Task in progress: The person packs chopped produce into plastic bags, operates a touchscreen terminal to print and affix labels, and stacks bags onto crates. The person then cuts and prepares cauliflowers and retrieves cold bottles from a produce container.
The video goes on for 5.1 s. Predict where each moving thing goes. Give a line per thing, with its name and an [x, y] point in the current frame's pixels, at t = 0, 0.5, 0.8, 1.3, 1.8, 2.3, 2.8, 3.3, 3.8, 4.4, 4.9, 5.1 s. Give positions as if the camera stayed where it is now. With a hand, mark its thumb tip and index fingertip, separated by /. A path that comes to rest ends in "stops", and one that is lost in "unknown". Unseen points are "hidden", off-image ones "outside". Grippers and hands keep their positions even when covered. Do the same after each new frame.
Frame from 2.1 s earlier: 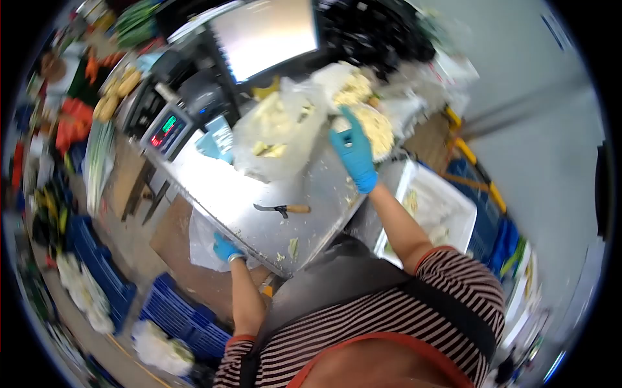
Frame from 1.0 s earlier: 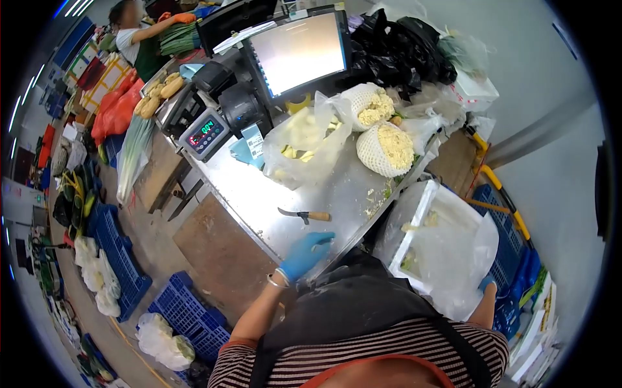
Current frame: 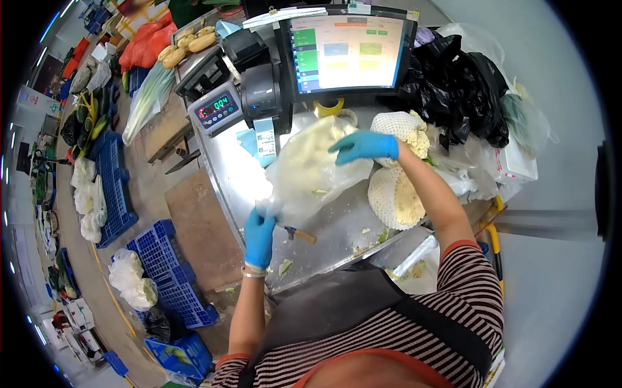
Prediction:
clear bag of peeled vegetable pieces: [311, 167] [315, 155] [316, 154] [315, 154] [313, 157] [313, 158] [314, 162] [314, 165] [314, 159] [312, 162] [319, 172] [300, 210]
left hand: [273, 214]/[275, 209] [278, 228]/[277, 221] [278, 225]/[277, 219] [277, 222]/[277, 217] [278, 223]/[277, 217] [278, 224]/[277, 214] [278, 225]/[277, 216] [278, 227]/[278, 219] [280, 226]/[279, 220] [286, 215]/[284, 206] [241, 206]/[243, 193] [167, 241]/[169, 223]
right hand: [338, 158]/[335, 148] [290, 53]/[307, 48] [286, 44]/[305, 43] [296, 53]/[311, 51] [303, 87]/[315, 83] [307, 87]/[316, 80] [311, 110]/[320, 105] [313, 115]/[322, 110] [304, 89]/[314, 83] [326, 163]/[321, 120] [394, 151]/[383, 145] [386, 192]/[366, 175]

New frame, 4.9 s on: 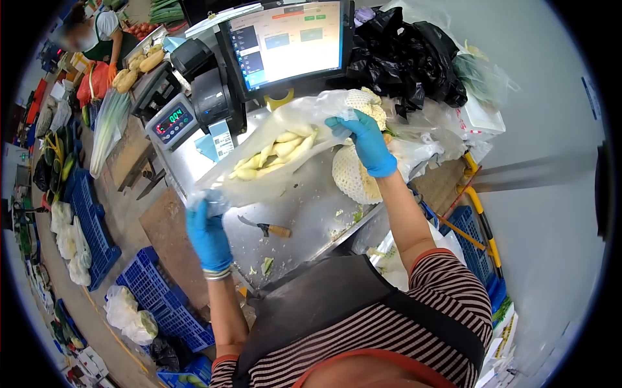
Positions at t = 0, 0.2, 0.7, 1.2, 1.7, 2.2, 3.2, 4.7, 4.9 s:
clear bag of peeled vegetable pieces: [274, 157] [259, 186] [191, 331] [182, 288] [194, 273] stops
curved knife with wooden handle: [265, 228] [265, 228] [265, 228] [265, 228] [265, 228] [263, 230] [299, 205] [309, 208] [318, 202]
left hand: [202, 205]/[203, 192] [137, 251]/[137, 233] [120, 362]/[117, 348] [151, 328]/[155, 323] [168, 310]/[173, 304] [162, 317]/[164, 321] [158, 306]/[159, 314] [174, 306]/[152, 323] [177, 306]/[165, 324]
right hand: [343, 121]/[332, 118] [333, 152]/[311, 140] [167, 326]/[175, 328] [159, 284]/[166, 280] [193, 268]/[191, 253] [271, 233]/[276, 213] [303, 208]/[305, 194] [313, 217]/[316, 199] [316, 207]/[325, 187]

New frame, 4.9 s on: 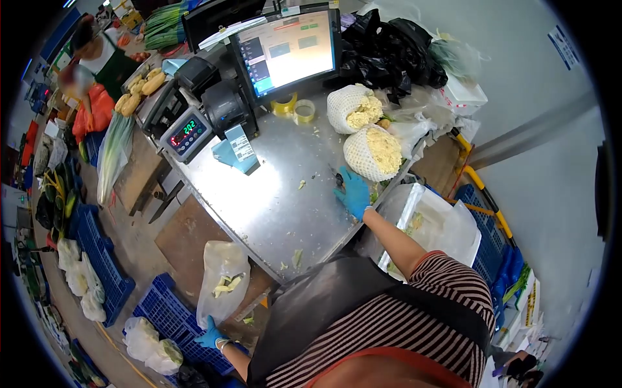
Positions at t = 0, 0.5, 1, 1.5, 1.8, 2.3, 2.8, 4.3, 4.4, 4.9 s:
clear bag of peeled vegetable pieces: [224, 281] [214, 269] [243, 272] [277, 250] [286, 248] [282, 250] [284, 236] stops
left hand: [208, 316]/[195, 339] [187, 309]/[190, 304] [167, 347]/[175, 326] [256, 282]/[241, 250] [273, 239]/[271, 223] [297, 276]/[288, 273] [275, 262]/[278, 260] [234, 206]/[237, 206] [219, 184]/[223, 182] [235, 140]/[234, 139]
right hand: [338, 188]/[343, 168] [305, 202]/[304, 178] [253, 186]/[254, 161] [307, 231]/[291, 231] [287, 239]/[275, 221] [274, 201]/[275, 200] [297, 196]/[295, 202] [295, 204]/[282, 202] [306, 203]/[291, 199] [278, 148]/[274, 145]

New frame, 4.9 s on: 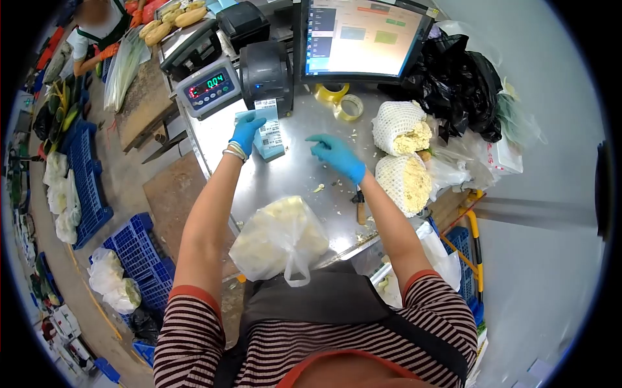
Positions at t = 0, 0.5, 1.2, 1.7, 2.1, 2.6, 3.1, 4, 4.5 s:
clear bag of peeled vegetable pieces: [280, 239] [280, 239] [280, 239] [272, 248] [276, 242] [263, 273] [191, 334] [146, 288] [133, 283]
printed sticker label: [271, 136] [271, 136] [232, 128] [274, 240] hidden hidden hidden hidden hidden
left hand: [265, 119]/[263, 115] [264, 120]/[266, 112] [261, 145]/[254, 137] [280, 285]/[290, 262] [284, 279]/[286, 276] [253, 303]/[255, 290] [182, 359]/[167, 348] [163, 363]/[165, 362] [149, 349]/[153, 347]
right hand: [313, 150]/[309, 142] [282, 100]/[279, 93] [263, 92]/[266, 90] [301, 248]/[285, 243] [274, 253]/[265, 231] [318, 234]/[318, 219] [191, 367]/[156, 347] [123, 301]/[123, 295] [115, 295]/[115, 291]

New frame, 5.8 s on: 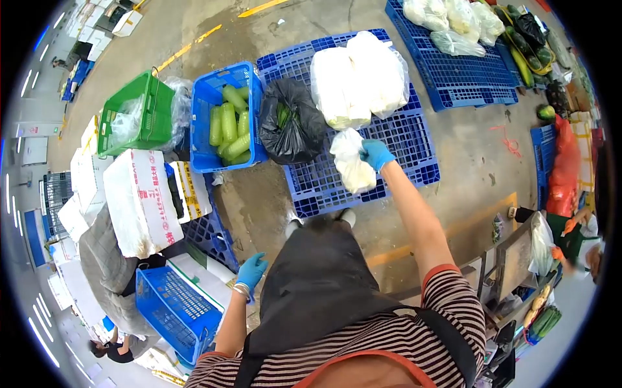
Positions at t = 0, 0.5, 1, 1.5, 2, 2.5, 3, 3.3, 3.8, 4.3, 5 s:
clear bag of peeled vegetable pieces: [354, 165] [304, 66] [286, 72] [286, 72] [286, 72] [286, 72] [286, 72] [286, 72] [286, 72] hidden hidden
black bag of green vegetables: [291, 120] [291, 120] [293, 124] [287, 129] [297, 200] [259, 206] [235, 202] [230, 204] [234, 206] [234, 206] hidden
left hand: [265, 262]/[261, 255] [223, 216]/[222, 212] [200, 206]/[204, 207] [207, 220]/[211, 219] [261, 313]/[265, 312] [236, 322]/[240, 320] [245, 331]/[249, 330] [237, 323]/[242, 322] [273, 340]/[278, 336] [347, 332]/[348, 327] [432, 360]/[425, 358]
right hand: [360, 144]/[361, 144] [306, 46]/[302, 44] [285, 99]/[288, 106] [277, 126]/[277, 138] [262, 195]/[271, 208] [222, 204]/[227, 214] [203, 202]/[202, 210] [205, 226]/[207, 227] [232, 244]/[238, 243] [233, 264]/[234, 265] outside

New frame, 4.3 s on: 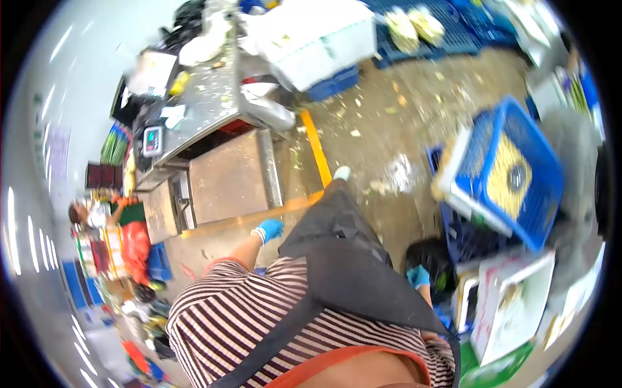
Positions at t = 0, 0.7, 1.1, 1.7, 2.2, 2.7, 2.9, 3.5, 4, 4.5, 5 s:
left hand: [282, 222]/[284, 227] [195, 151]/[204, 151] [186, 134]/[193, 140] stops
right hand: [418, 263]/[415, 267] [262, 72]/[266, 73] [179, 70]/[178, 67] [154, 92]/[157, 88] [153, 91]/[156, 86] [143, 90]/[145, 87] [151, 88]/[155, 84] [153, 73]/[156, 71] [152, 72]/[156, 69] [151, 74]/[152, 70] [161, 84]/[162, 82]

